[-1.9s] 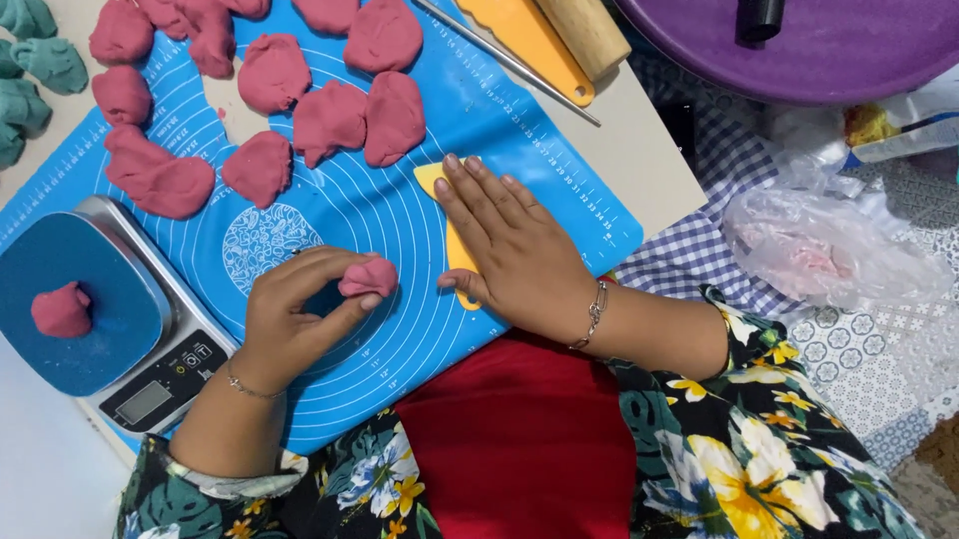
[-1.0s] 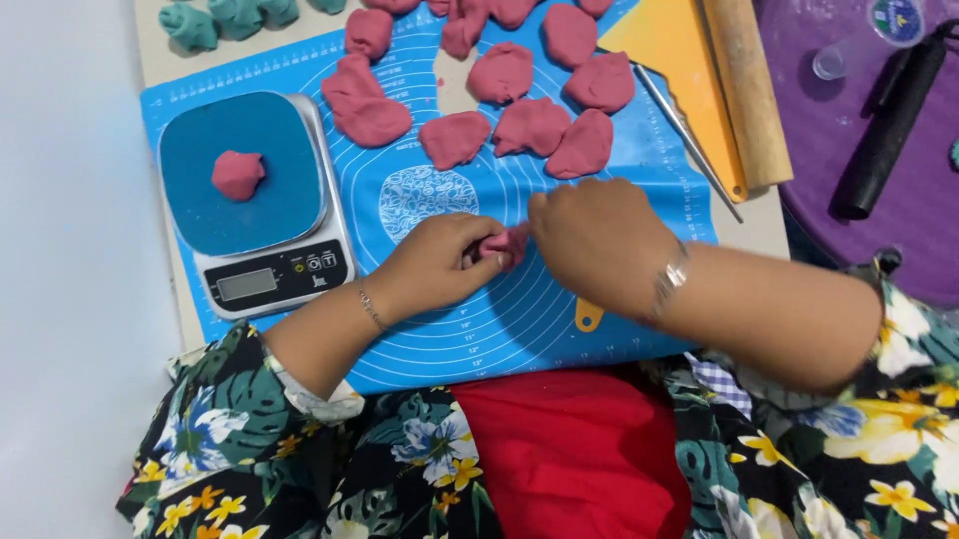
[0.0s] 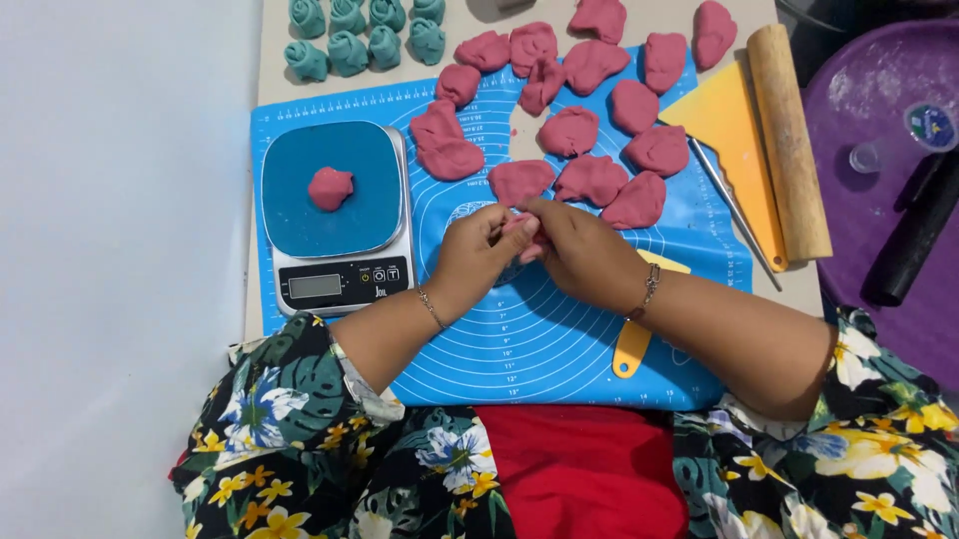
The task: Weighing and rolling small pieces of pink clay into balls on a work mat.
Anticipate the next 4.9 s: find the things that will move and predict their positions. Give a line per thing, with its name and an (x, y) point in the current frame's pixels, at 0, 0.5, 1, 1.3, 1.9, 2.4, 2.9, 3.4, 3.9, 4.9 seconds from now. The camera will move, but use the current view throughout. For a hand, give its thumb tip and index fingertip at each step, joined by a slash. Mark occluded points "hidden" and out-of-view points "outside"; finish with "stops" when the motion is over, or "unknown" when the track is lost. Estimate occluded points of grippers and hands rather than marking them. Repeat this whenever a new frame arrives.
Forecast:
small pink clay lump: (526, 238) (509, 230) (519, 235) (498, 224) (506, 220) (497, 212) (523, 219) (525, 224) (532, 222) (517, 223)
left hand: (532, 219)/(520, 241) (531, 221)/(527, 231) (528, 227)/(535, 214) (512, 215)/(525, 206) (524, 224)/(523, 221) (532, 228)/(509, 168) (537, 238)/(541, 211) (531, 224)/(524, 227) (549, 246)/(512, 243) (493, 223)/(516, 223)
right hand: (524, 243)/(518, 204) (526, 239)/(502, 214) (537, 244)/(528, 185) (502, 271)/(517, 199) (501, 270)/(509, 190) (504, 267)/(512, 179) (510, 263)/(515, 174) (520, 240)/(511, 192) (548, 228)/(522, 216) (514, 254)/(537, 225)

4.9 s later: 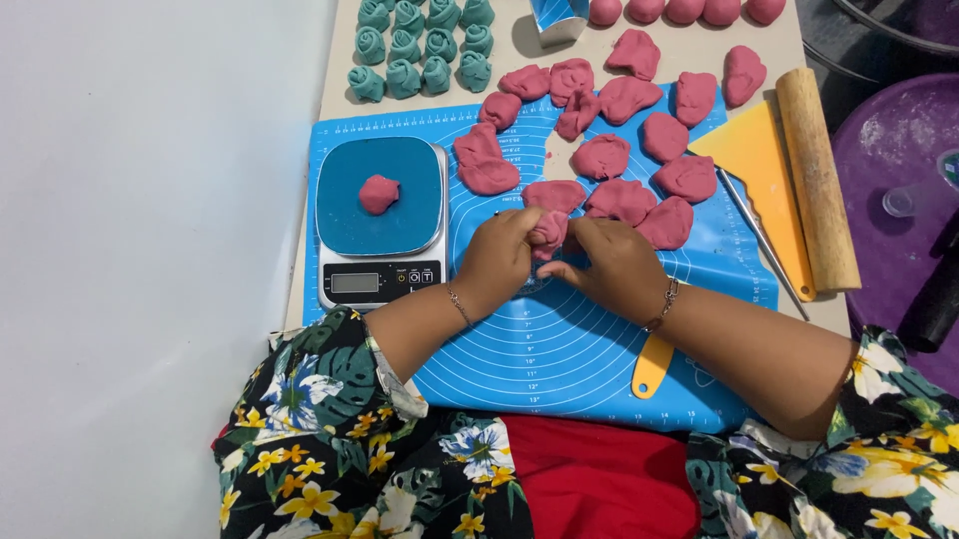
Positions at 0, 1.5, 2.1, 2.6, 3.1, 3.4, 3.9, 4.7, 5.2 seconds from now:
small pink clay lump: (548, 234) (579, 247) (555, 256) (571, 224) (563, 241) (564, 244) (573, 239) (558, 252) (588, 230)
left hand: (526, 231)/(548, 233) (572, 259)/(587, 224) (565, 247)/(552, 236) (574, 248)/(580, 201) (559, 237)/(561, 223) (556, 239)/(553, 234) (575, 263)/(578, 212) (570, 268)/(541, 173) (577, 277)/(558, 186)
right hand: (543, 263)/(567, 238) (587, 251)/(563, 262) (545, 271)/(538, 224) (581, 224)/(571, 223) (568, 233)/(550, 234) (543, 261)/(548, 205) (569, 233)/(569, 240) (549, 269)/(525, 232) (593, 224)/(557, 220)

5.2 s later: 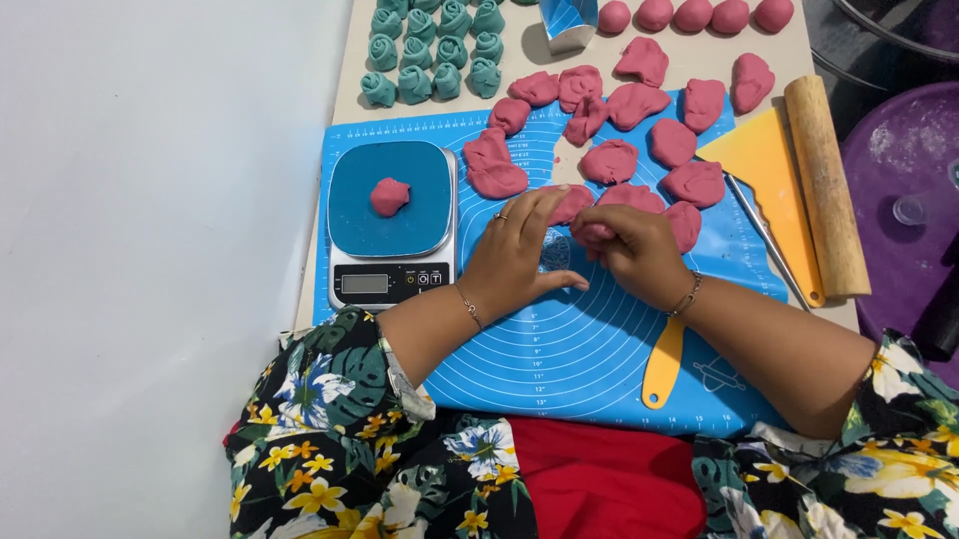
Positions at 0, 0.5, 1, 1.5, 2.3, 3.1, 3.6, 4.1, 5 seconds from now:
small pink clay lump: (595, 235) (585, 225) (598, 229) (593, 215) (591, 238) (558, 247) (543, 224) (556, 234) (563, 222)
left hand: (584, 281)/(566, 191) (575, 262)/(557, 185) (584, 269)/(572, 192) (584, 268)/(566, 190) (585, 269)/(561, 185) (566, 259)/(557, 188) (534, 231)/(551, 218) (572, 247)/(574, 209) (553, 247)/(577, 198)
right hand: (600, 229)/(564, 224) (569, 239)/(565, 198) (598, 216)/(579, 222) (583, 230)/(581, 197) (596, 224)/(567, 222) (565, 293)/(555, 197) (566, 253)/(571, 175) (579, 237)/(568, 176) (594, 218)/(571, 179)

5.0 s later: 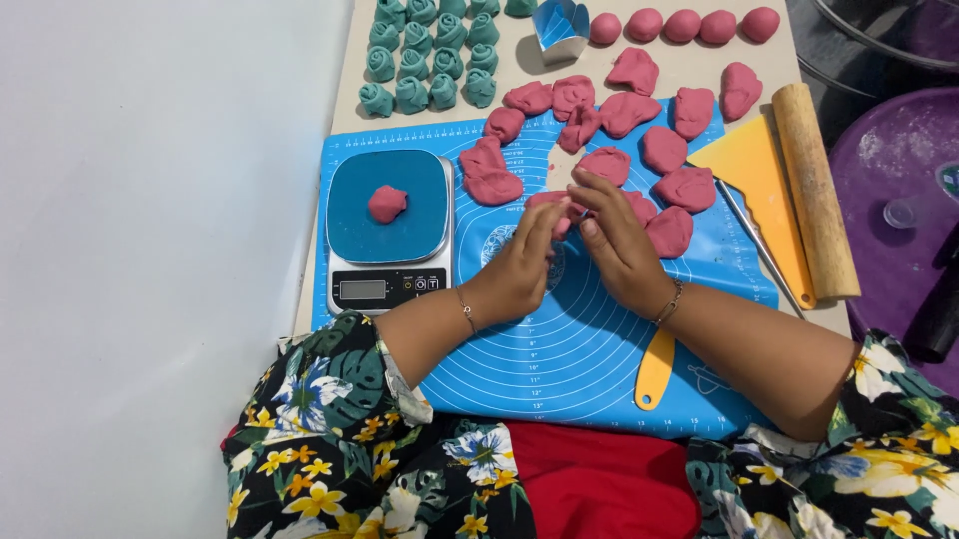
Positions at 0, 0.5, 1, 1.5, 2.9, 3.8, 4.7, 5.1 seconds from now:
small pink clay lump: (559, 226) (553, 248) (551, 248) (555, 270) (565, 264) hidden (573, 249) (590, 238)
left hand: (549, 251)/(572, 202) (572, 259)/(561, 245) (552, 245)/(571, 227) (583, 290)/(565, 276) (578, 280)/(557, 194) (549, 231)/(560, 223) (539, 225)/(551, 218) (547, 229)/(557, 222)
right hand: (589, 222)/(566, 184) (595, 216)/(576, 187) (584, 223)/(573, 191) (584, 223)/(573, 201) (545, 291)/(539, 223) (561, 268)/(536, 255) (553, 262)/(554, 227) (582, 236)/(566, 235)

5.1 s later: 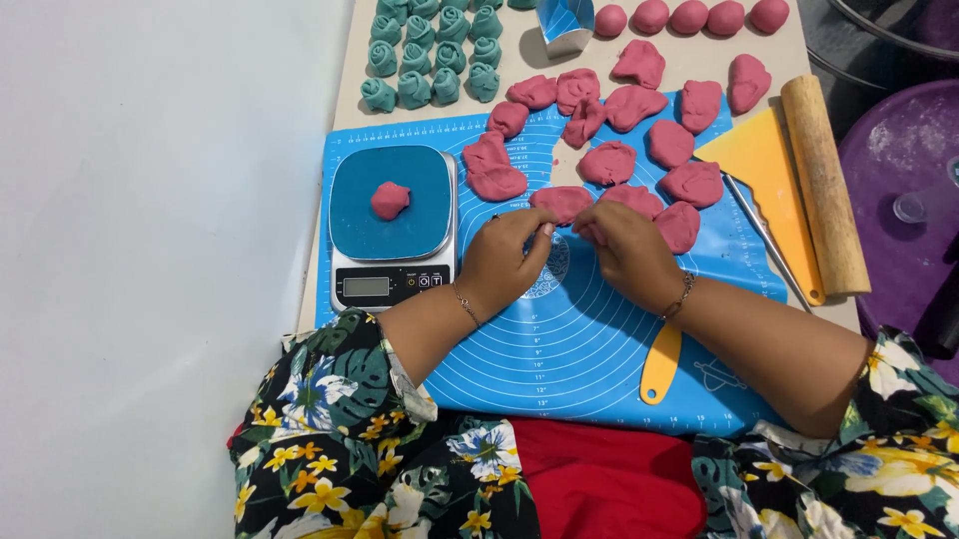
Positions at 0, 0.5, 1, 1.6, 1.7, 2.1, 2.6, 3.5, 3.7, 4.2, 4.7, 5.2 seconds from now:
small pink clay lump: (593, 234) (566, 244) (573, 256) hidden hidden hidden (539, 220) (533, 249) (544, 256) (561, 258) (578, 261) (556, 267)
left hand: (550, 225)/(560, 218) (530, 219)/(542, 209) (535, 223)/(552, 217) (576, 251)/(579, 202) (577, 251)/(581, 229) (567, 249)/(564, 239) (545, 223)/(556, 199) (564, 247)/(560, 251) (580, 264)/(555, 268) (563, 266)/(546, 287) (571, 280)/(593, 243) (546, 228)/(549, 215)
right hand: (586, 232)/(569, 231) (554, 270)/(536, 218) (570, 249)/(544, 236) (565, 260)/(550, 230) (553, 275)/(543, 226) (550, 291)/(540, 234) (548, 274)/(540, 215) (556, 269)/(547, 226) (553, 284)/(542, 240) (549, 305)/(533, 271) (546, 363)/(526, 368) (586, 226)/(574, 220)

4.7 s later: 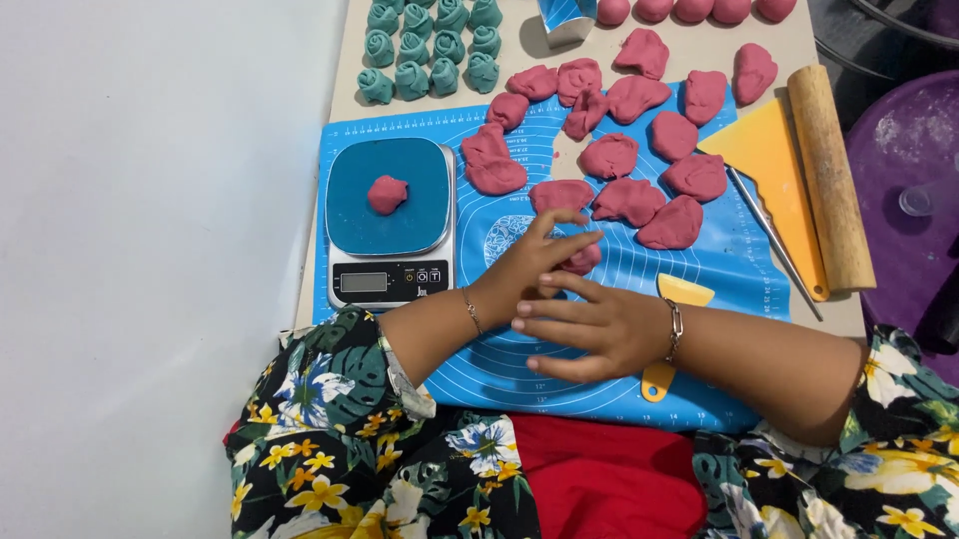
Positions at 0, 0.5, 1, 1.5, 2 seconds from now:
small pink clay lump: (580, 256) (558, 263) stops
left hand: (574, 276)/(596, 238) (548, 223)/(551, 210) (544, 316)/(499, 224) (537, 328)/(502, 218) (527, 319)/(504, 243)
right hand: (548, 361)/(527, 366) (589, 221)/(577, 215) (557, 326)/(572, 225) (547, 326)/(577, 242) (552, 338)/(574, 267)

